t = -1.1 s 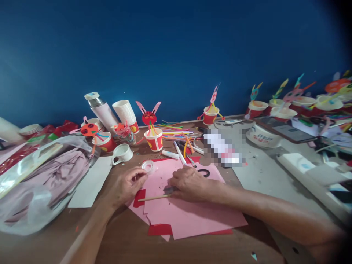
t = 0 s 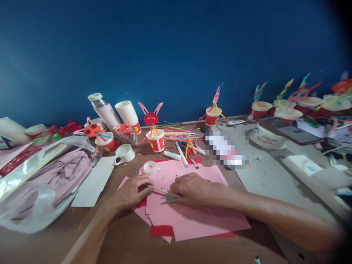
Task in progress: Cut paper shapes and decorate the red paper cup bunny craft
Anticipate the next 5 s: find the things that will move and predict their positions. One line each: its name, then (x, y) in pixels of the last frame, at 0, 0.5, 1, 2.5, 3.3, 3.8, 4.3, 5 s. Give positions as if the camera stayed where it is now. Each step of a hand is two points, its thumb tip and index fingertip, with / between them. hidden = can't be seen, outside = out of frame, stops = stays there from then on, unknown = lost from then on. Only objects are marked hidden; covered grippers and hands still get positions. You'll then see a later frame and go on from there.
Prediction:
wooden stick: (168, 194) (177, 205) (175, 184) (145, 163) (139, 167) stops
black-handled scissors: (175, 197) (183, 199) (191, 200) (192, 205) (186, 194) stops
left hand: (153, 187)/(154, 191) (147, 192)/(145, 198) (141, 183)/(140, 189) (126, 169)/(128, 168) (131, 204)/(132, 198) (135, 200)/(134, 202) (141, 200)/(137, 202) (137, 201)/(134, 205)

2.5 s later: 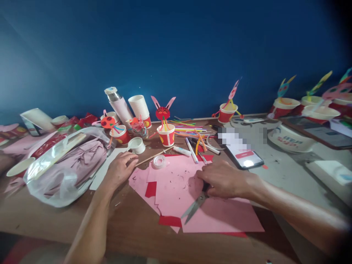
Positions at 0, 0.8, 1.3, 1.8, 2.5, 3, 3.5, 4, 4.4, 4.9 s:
black-handled scissors: (200, 199) (194, 188) (195, 188) (194, 188) (194, 189) (194, 188) (193, 187) (195, 178) (189, 174) (175, 165)
left hand: (138, 160)/(139, 158) (142, 192)/(142, 186) (145, 189)/(144, 190) (151, 189)/(147, 191) (147, 190)/(144, 193) (143, 182)/(143, 178) (147, 178)/(148, 178) (142, 180)/(142, 176) (143, 179)/(145, 176) (145, 177)/(146, 174)
right hand: (211, 191)/(205, 183) (207, 186)/(201, 185) (207, 187)/(198, 185) (207, 186)/(197, 185) (206, 186)/(201, 186) unknown

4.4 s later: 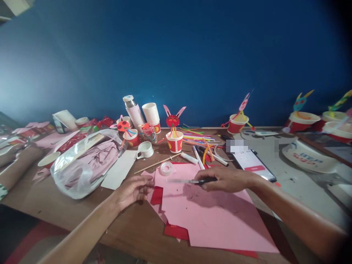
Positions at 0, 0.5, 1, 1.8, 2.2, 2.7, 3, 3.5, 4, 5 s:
clear tape roll: (166, 168) (166, 168) (166, 168) (166, 165) (158, 159) (164, 153) stops
black-handled scissors: (195, 182) (181, 172) (165, 173) (170, 165) (196, 162) (203, 180) (202, 188) (202, 182) (200, 183) (199, 186)
large pink paper sheet: (212, 205) (212, 205) (212, 205) (212, 205) (212, 205) (212, 205) (212, 205) (212, 205) (212, 205) (195, 207)
left hand: (150, 182)/(152, 179) (152, 180)/(153, 178) (142, 184)/(145, 180) (169, 172)/(167, 160) (159, 164)/(157, 152) (168, 158)/(163, 149) (162, 161)/(163, 154) (149, 190)/(152, 187) (154, 205)/(160, 200) (157, 196)/(152, 202)
right hand: (205, 188)/(200, 189) (184, 174)/(182, 175) (171, 173)/(169, 173) (171, 172)/(168, 170) (194, 169)/(191, 168) (202, 184)/(198, 187) (210, 184)/(196, 192) (206, 195)/(197, 180) (203, 195)/(196, 183) (201, 194)/(196, 189)

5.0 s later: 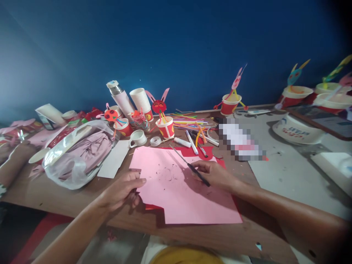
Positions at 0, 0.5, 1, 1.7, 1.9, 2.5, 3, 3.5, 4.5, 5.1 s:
black-handled scissors: (191, 167) (194, 159) (232, 118) (212, 139) (199, 157) (188, 176) stops
large pink paper sheet: (184, 185) (152, 177) (170, 178) (201, 183) (200, 184) (204, 182) stops
white glue stick: (182, 142) (182, 142) (182, 142) (182, 142) (182, 142) (182, 142) (185, 143) (185, 144) (155, 178) (154, 179)
left hand: (149, 179)/(145, 185) (114, 184)/(114, 179) (135, 190)/(131, 188) (172, 195)/(170, 195) (177, 198)/(172, 196) (154, 210)/(159, 210) (179, 144)/(186, 145) (182, 145)/(184, 146) (155, 181)/(162, 171) (151, 180)/(158, 173)
right hand: (192, 174)/(188, 170) (194, 165)/(189, 160) (228, 130)/(224, 119) (212, 151)/(205, 134) (199, 167)/(191, 153) (199, 182)/(192, 176) (207, 184)/(197, 179) (204, 184)/(202, 182) (202, 182)/(200, 180) (200, 182)/(200, 179)

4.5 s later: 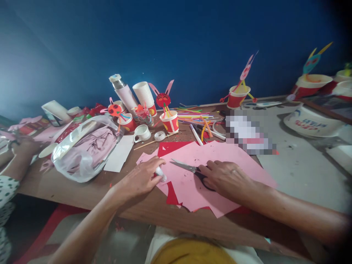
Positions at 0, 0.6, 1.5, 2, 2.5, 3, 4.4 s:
left hand: (160, 175)/(167, 165) (157, 174)/(163, 167) (164, 179)/(164, 173) (163, 180)/(165, 172) (163, 180)/(162, 177) stops
right hand: (208, 176)/(206, 174) (206, 176)/(206, 173) (206, 176)/(206, 174) (205, 176)/(204, 173) (206, 175)/(205, 175) (194, 166)/(198, 164) (211, 132)/(218, 135)

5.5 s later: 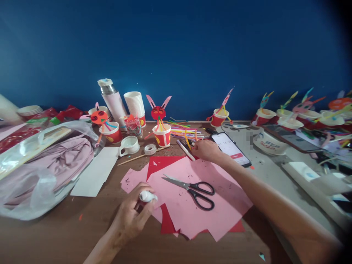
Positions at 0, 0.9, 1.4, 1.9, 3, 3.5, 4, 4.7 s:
white glue stick: (147, 197) (133, 190) (139, 162) (115, 157) (141, 178) (137, 181) (148, 191) (153, 196)
black and clear pen: (195, 150) (210, 140) (168, 158) (187, 141) (170, 172) (196, 133) (181, 159) (174, 166)
left hand: (152, 199)/(154, 196) (143, 193)/(144, 194) (159, 161)/(158, 155) (138, 154)/(135, 157) (154, 182)/(155, 170) (147, 187)/(148, 182) (157, 198)/(156, 191) (161, 205)/(160, 196)
right hand: (195, 150)/(197, 153) (218, 136)/(217, 141) (181, 160)/(180, 163) (198, 149)/(197, 153) (171, 174)/(173, 174) (188, 144)/(187, 135) (181, 153)/(172, 160) (171, 161)/(173, 170)

